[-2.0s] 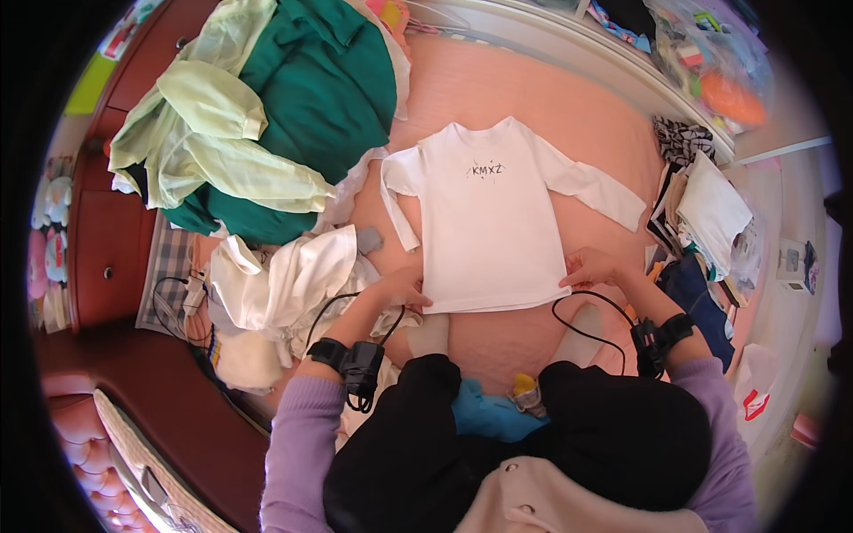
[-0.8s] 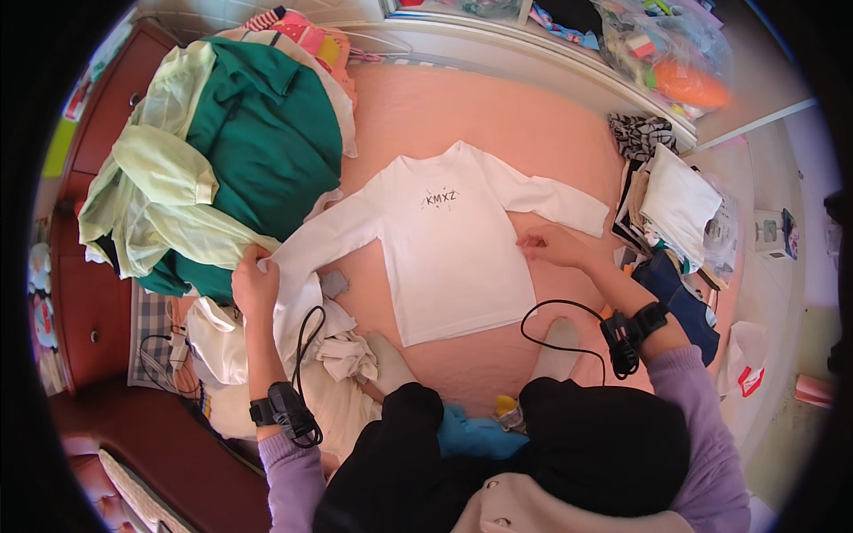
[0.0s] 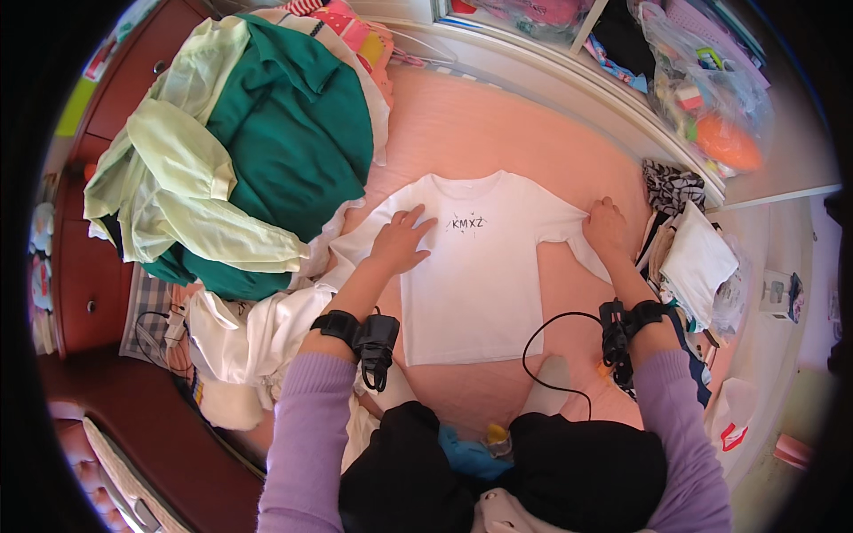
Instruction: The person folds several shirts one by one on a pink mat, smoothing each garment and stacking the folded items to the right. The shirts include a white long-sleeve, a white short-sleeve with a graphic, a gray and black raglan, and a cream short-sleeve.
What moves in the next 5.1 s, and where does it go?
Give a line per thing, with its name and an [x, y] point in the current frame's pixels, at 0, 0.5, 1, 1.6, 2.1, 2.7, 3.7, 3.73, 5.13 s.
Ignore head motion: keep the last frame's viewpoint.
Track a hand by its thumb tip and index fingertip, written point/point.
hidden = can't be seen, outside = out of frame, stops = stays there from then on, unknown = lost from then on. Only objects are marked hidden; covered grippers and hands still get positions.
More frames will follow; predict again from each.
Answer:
left hand: [422, 251]/[433, 221] [408, 202]/[403, 191] [426, 248]/[436, 230] [434, 285]/[447, 268] [440, 286]/[451, 267] [426, 214]/[442, 224] [417, 257]/[421, 232] [411, 258]/[414, 230] [445, 276]/[455, 269]
right hand: [591, 218]/[594, 210] [523, 194]/[525, 184] [517, 231]/[507, 219] [608, 252]/[611, 241] [631, 210]/[637, 207] [524, 213]/[517, 203] [538, 247]/[509, 230] [537, 247]/[509, 229] [486, 246]/[475, 219]

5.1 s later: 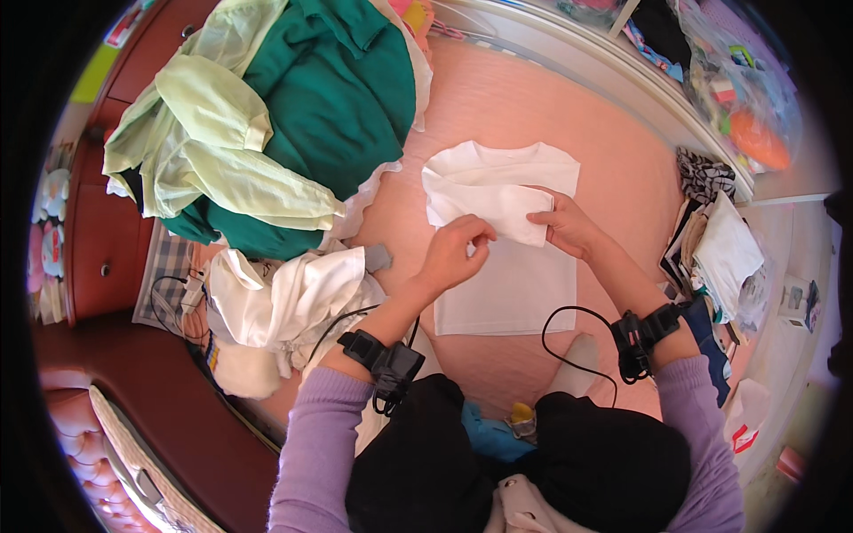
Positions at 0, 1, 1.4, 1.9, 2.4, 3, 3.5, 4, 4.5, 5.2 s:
white long-sleeve KMXZ shirt: [507, 241] [505, 238] [504, 240] [506, 238] [506, 239] [507, 240] [505, 237] [506, 192] [502, 192] [502, 203]
left hand: [483, 244]/[494, 237] [431, 172]/[436, 160] [427, 164]/[426, 158] [442, 218]/[444, 206] [447, 249]/[468, 221] [435, 296]/[455, 277] [437, 287]/[448, 283] [442, 185]/[444, 198] [439, 207]/[432, 220] [433, 220]/[424, 229]
right hand: [526, 215]/[515, 188] [554, 213]/[544, 200] [559, 213]/[556, 200] [562, 205]/[570, 179] [568, 234]/[557, 221] [574, 282]/[557, 277] [569, 279]/[559, 272] [571, 195]/[567, 208] [568, 198]/[568, 198] [571, 218]/[586, 199]

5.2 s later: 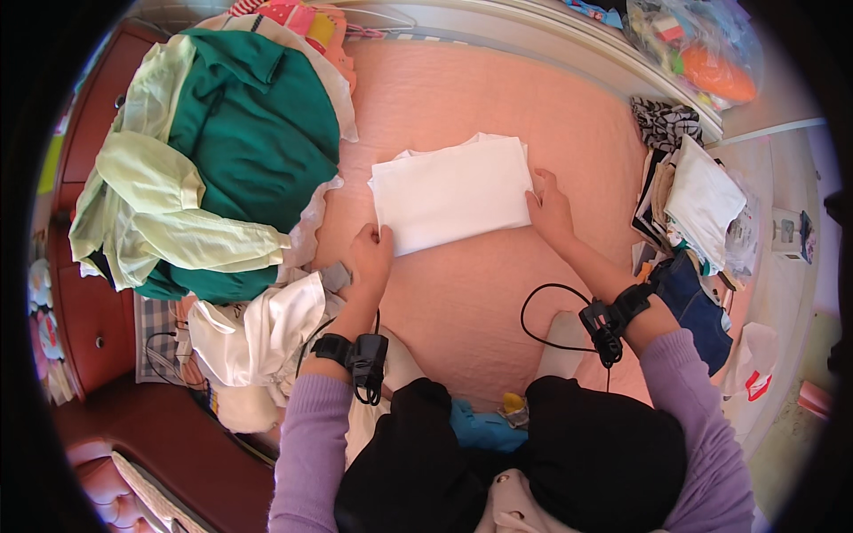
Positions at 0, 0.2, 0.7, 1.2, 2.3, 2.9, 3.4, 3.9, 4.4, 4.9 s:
white long-sleeve KMXZ shirt: [452, 195] [452, 197] [452, 196] [453, 198] [694, 298] [690, 323] [708, 338] [696, 333] [686, 360] [686, 360]
white Champion graphic shirt: [255, 330] [255, 330] [255, 330] [255, 330] [255, 330] [255, 330] [255, 330] [255, 330] [270, 343] outside
left hand: [386, 227]/[380, 238] [393, 229]/[383, 216] [421, 241]/[415, 201] [408, 230]/[393, 217] [621, 286]/[622, 235] [630, 313]/[636, 292] [578, 228]/[578, 216] [271, 260]/[278, 244] [248, 306]/[241, 294] [604, 185]/[469, 61]
right hand: [527, 194]/[540, 171] [520, 194]/[531, 164] [503, 224]/[492, 187] [516, 209]/[528, 187] [714, 311]/[709, 284] [703, 343]/[703, 335] [662, 313]/[683, 288] [660, 290]/[669, 262] [662, 202]/[656, 166] [468, 295]/[397, 127]

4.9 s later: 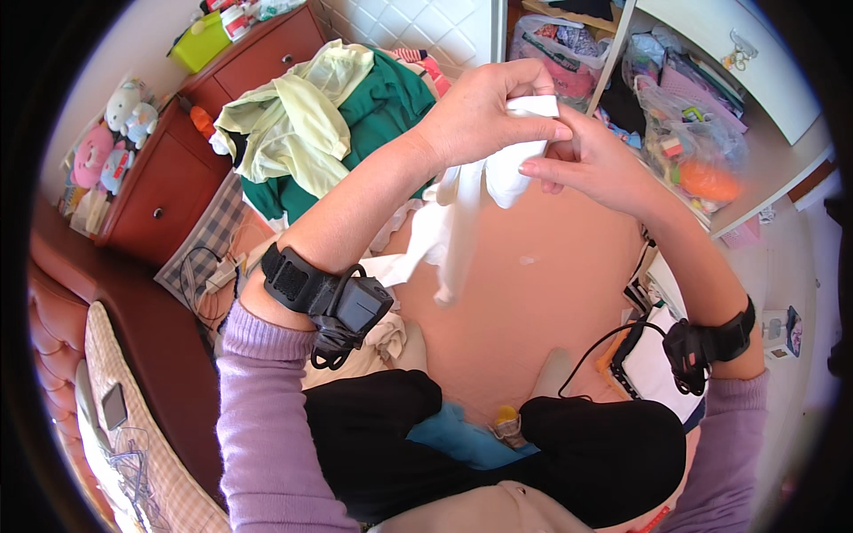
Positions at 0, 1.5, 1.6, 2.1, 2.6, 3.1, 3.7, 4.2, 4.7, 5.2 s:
white Champion graphic shirt: [462, 200] [571, 263] [582, 264] [615, 242] [644, 284] [601, 229] [618, 205] [582, 232] [534, 231] [518, 257]
left hand: [560, 133]/[543, 117] [557, 163]/[547, 149] [568, 157]/[553, 142] [556, 154]/[577, 142] [510, 128]/[560, 104] [467, 131]/[474, 109] [421, 127]/[428, 125] [436, 192]/[439, 203] [437, 184]/[445, 175] [448, 322]/[454, 297]
right hand: [531, 169]/[522, 130] [585, 173]/[573, 187] [586, 167]/[565, 171] [593, 184]/[583, 132] [581, 249]/[563, 214] [623, 161]/[611, 151] [667, 135]/[665, 126] [667, 220]/[669, 232] [592, 208]/[587, 192] [566, 343]/[564, 332]

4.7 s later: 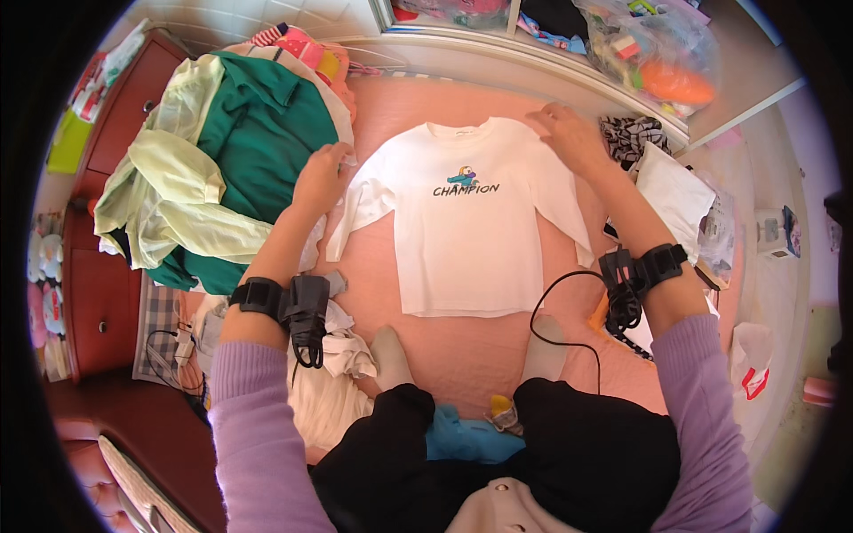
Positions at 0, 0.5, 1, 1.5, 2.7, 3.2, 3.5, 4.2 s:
white Champion graphic shirt: [467, 220] [467, 226] [468, 226] [466, 226] [468, 244] stops
left hand: [341, 173]/[347, 159] [412, 318]/[408, 287] [409, 310]/[402, 275] [395, 304]/[398, 279] [407, 308]/[411, 293] [406, 309]/[410, 295] [407, 308]/[411, 294] [405, 313]/[406, 305]
right hand: [543, 142]/[532, 124] [549, 302]/[544, 289] [537, 306]/[529, 278] [538, 295]/[534, 280] [572, 212]/[581, 197] [579, 191]/[574, 181] [593, 187]/[595, 169] [593, 205]/[599, 198]

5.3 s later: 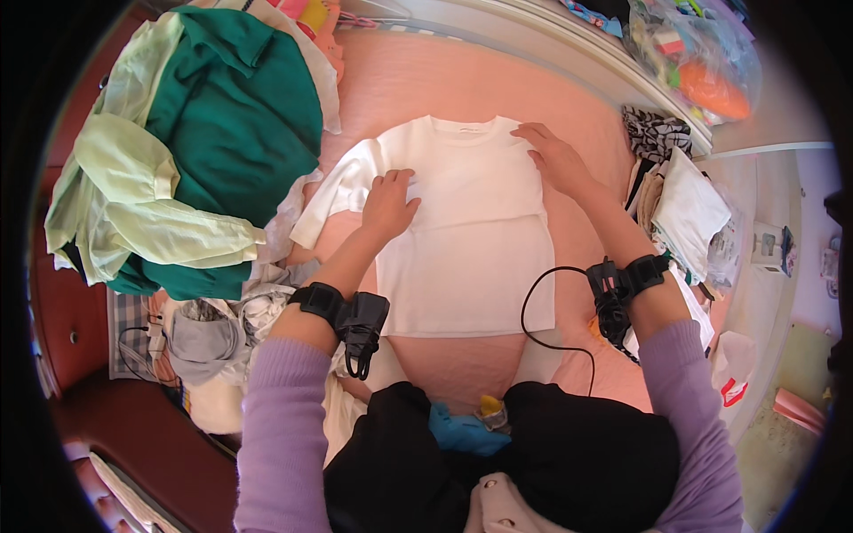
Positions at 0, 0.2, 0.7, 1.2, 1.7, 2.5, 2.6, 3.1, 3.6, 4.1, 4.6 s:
left hand: [415, 198]/[413, 173] [416, 200]/[410, 191] [413, 174]/[406, 165] [391, 192]/[400, 168] [328, 218]/[297, 203] [435, 214]/[438, 199] [422, 230]/[423, 216] [394, 241]/[393, 197] [398, 220]/[383, 183] [378, 211]/[372, 171] [368, 155]/[398, 131]
right hand: [535, 155]/[521, 138] [543, 158]/[521, 136] [538, 151]/[532, 130] [502, 196]/[499, 160] [506, 198]/[497, 166] [456, 163]/[438, 176] [457, 177]/[449, 177] [501, 166]/[499, 180] [497, 162]/[493, 175] [428, 202]/[415, 202] [426, 219]/[409, 217]

